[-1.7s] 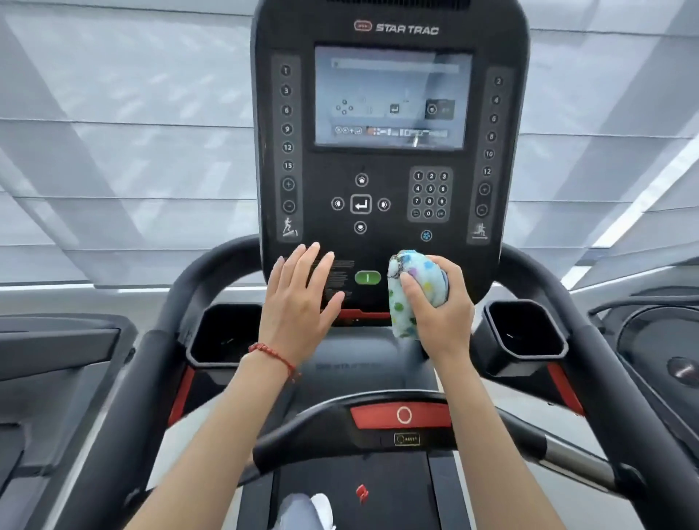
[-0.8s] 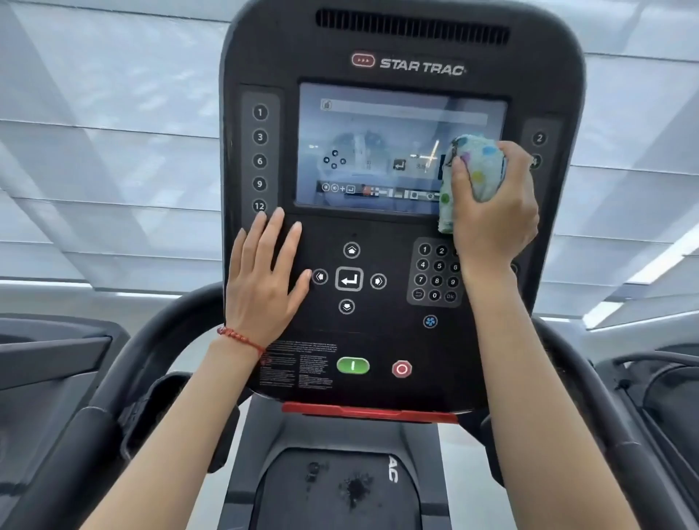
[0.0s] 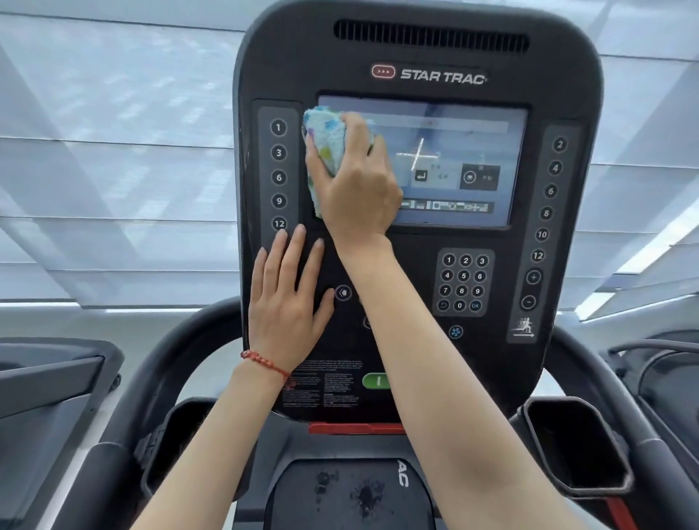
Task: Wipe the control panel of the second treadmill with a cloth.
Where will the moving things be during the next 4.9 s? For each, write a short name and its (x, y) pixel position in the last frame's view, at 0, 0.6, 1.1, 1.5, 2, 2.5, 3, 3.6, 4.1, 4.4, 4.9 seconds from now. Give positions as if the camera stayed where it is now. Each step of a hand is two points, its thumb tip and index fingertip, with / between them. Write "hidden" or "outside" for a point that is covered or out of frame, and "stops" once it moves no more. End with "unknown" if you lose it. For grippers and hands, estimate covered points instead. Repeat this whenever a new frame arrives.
light blue polka-dot cloth: (330, 148) (434, 121) (494, 152) (380, 171) (299, 98) (261, 186) (262, 140) (310, 266) (461, 258) (317, 293) (412, 315)
left hand: (328, 276)/(314, 237) (327, 277)/(313, 235) (325, 277)/(315, 236) (326, 279)/(314, 238) (292, 297)/(281, 257) (288, 325)/(282, 290) (288, 334)/(281, 300) (286, 335)/(278, 300) (286, 324)/(281, 289) (283, 331)/(275, 295) (280, 338)/(273, 303)
right hand: (314, 131)/(348, 122) (420, 107)/(454, 102) (497, 133)/(525, 134) (364, 164)/(395, 157) (281, 73)/(316, 61) (242, 192)/(271, 166) (242, 141)/(273, 114) (295, 256)/(327, 237) (456, 245)/(486, 248) (304, 285)/(337, 275) (404, 304)/(432, 303)

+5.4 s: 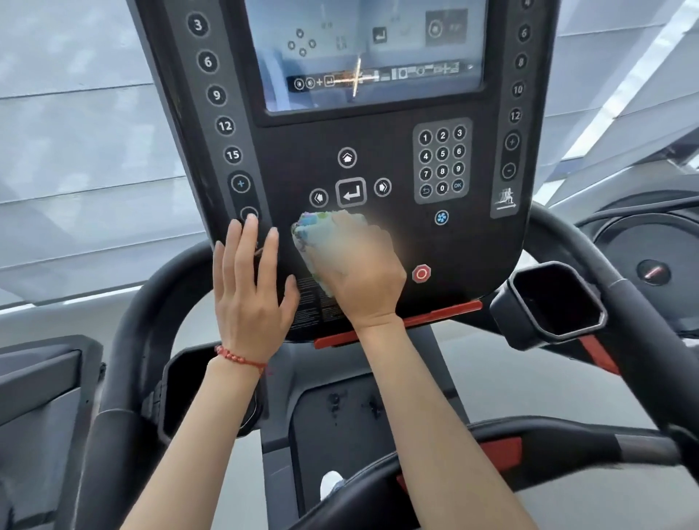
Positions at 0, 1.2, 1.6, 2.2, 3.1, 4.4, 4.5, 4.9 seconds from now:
light blue polka-dot cloth: (325, 240) (404, 184) (508, 138) (522, 172) (514, 152) (517, 80) (520, 41) outside
left hand: (283, 263)/(266, 227) (343, 250)/(330, 213) (342, 251)/(329, 214) (427, 207)/(423, 163) (438, 187)/(431, 145) (428, 199)/(421, 151) (416, 201)/(408, 153) (397, 198)/(383, 153)
right hand: (315, 236)/(344, 214) (399, 168)/(418, 153) (506, 117)/(525, 115) (519, 159)/(540, 149) (499, 139)/(529, 122) (514, 60)/(528, 50) (522, 15)/(535, 10) outside

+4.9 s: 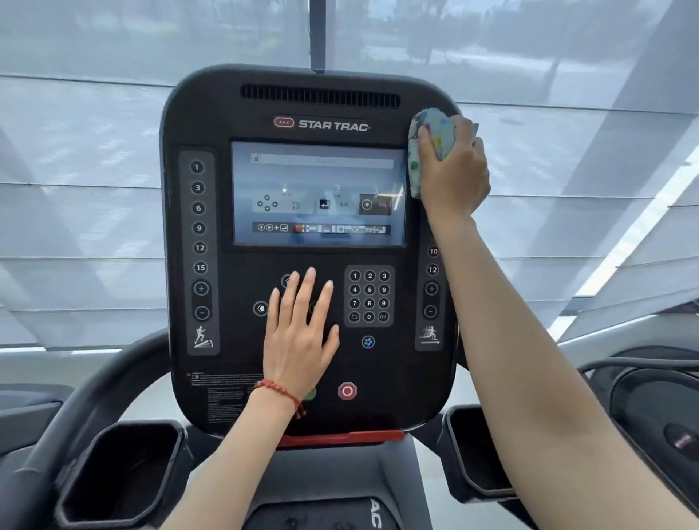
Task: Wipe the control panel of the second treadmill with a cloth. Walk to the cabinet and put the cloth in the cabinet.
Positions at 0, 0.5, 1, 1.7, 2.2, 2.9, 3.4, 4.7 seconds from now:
light blue polka-dot cloth: (433, 142) (316, 120) (215, 124) (318, 305) (436, 510) outside hidden hidden
left hand: (330, 318)/(324, 280) (309, 319)/(304, 279) (281, 324)/(274, 284) (261, 359)/(256, 318) (349, 504)/(343, 441) outside outside unknown
right hand: (428, 127)/(451, 123) (306, 108)/(335, 101) (194, 115)/(226, 100) (302, 286)/(326, 276) (422, 485)/(441, 469) outside unknown

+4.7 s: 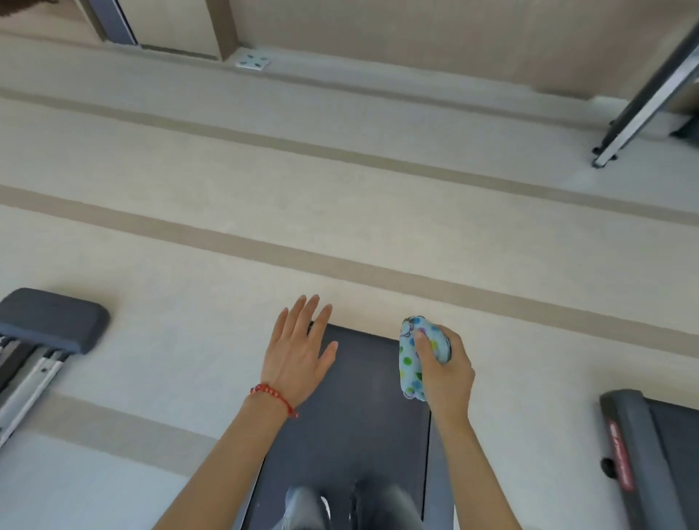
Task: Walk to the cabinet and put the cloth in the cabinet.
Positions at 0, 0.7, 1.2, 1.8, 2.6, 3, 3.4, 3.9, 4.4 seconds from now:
light blue polka-dot cloth: (421, 352) (456, 211) (433, 146) (416, 124) (356, 93) (301, 74) (255, 67) (198, 61) (129, 47)
left hand: (333, 338)/(322, 314) (394, 207)/(384, 196) (378, 141)/(372, 134) (368, 130)/(361, 125) (325, 99)/(317, 97) (278, 88)/(267, 88) (239, 82)/(227, 85) (181, 76)/(170, 79) (112, 63)/(101, 66)
right hand: (420, 329)/(429, 326) (456, 196)/(462, 196) (433, 134)/(439, 134) (416, 114)/(421, 115) (353, 85)/(356, 85) (296, 67)/(297, 67) (248, 61)/(248, 62) (190, 55)/(191, 56) (120, 42)/(122, 42)

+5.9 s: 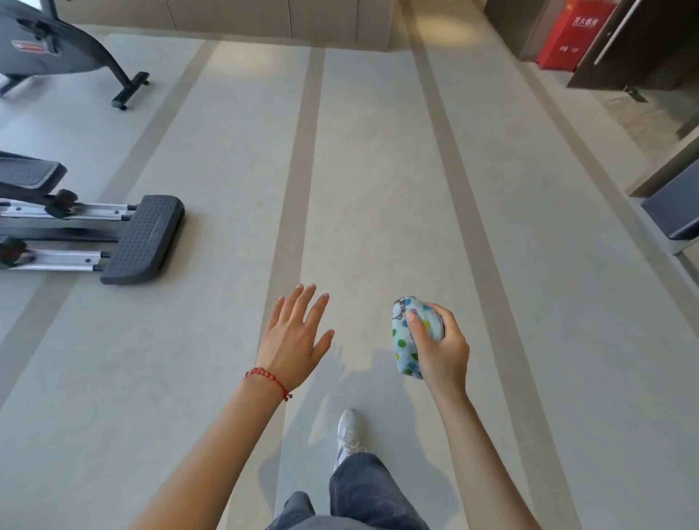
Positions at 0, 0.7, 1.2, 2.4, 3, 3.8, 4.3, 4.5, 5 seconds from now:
light blue polka-dot cloth: (414, 332) (431, 167) (462, 125) (620, 121) outside outside outside outside outside
left hand: (330, 329)/(320, 305) (378, 160)/(373, 154) (420, 114)/(417, 112) (608, 91)/(605, 104) outside/(698, 128) outside outside outside outside
right hand: (412, 310)/(421, 306) (431, 152)/(438, 154) (464, 113)/(470, 116) (633, 115)/(638, 122) outside outside outside outside outside

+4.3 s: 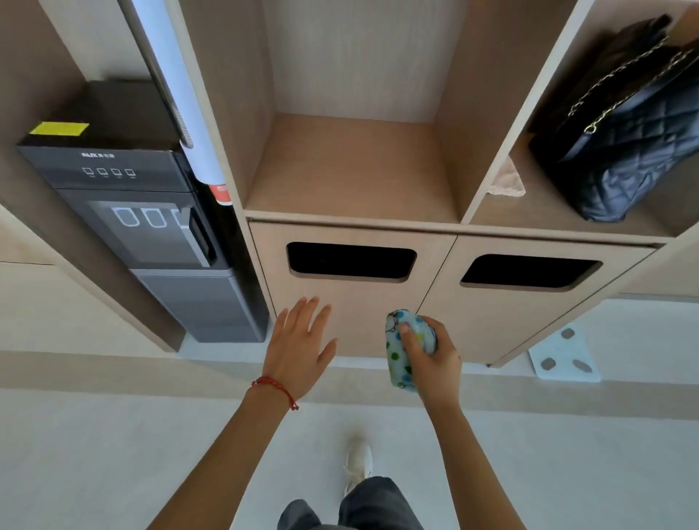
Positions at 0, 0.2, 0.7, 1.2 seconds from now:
light blue polka-dot cloth: (407, 344) (416, 283) (398, 204) (390, 186)
left hand: (336, 332)/(322, 318) (350, 281)/(338, 267) (349, 200)/(341, 194) (349, 182)/(341, 180)
right hand: (406, 324)/(415, 319) (414, 264)/(422, 261) (395, 185)/(403, 187) (388, 168)/(404, 174)

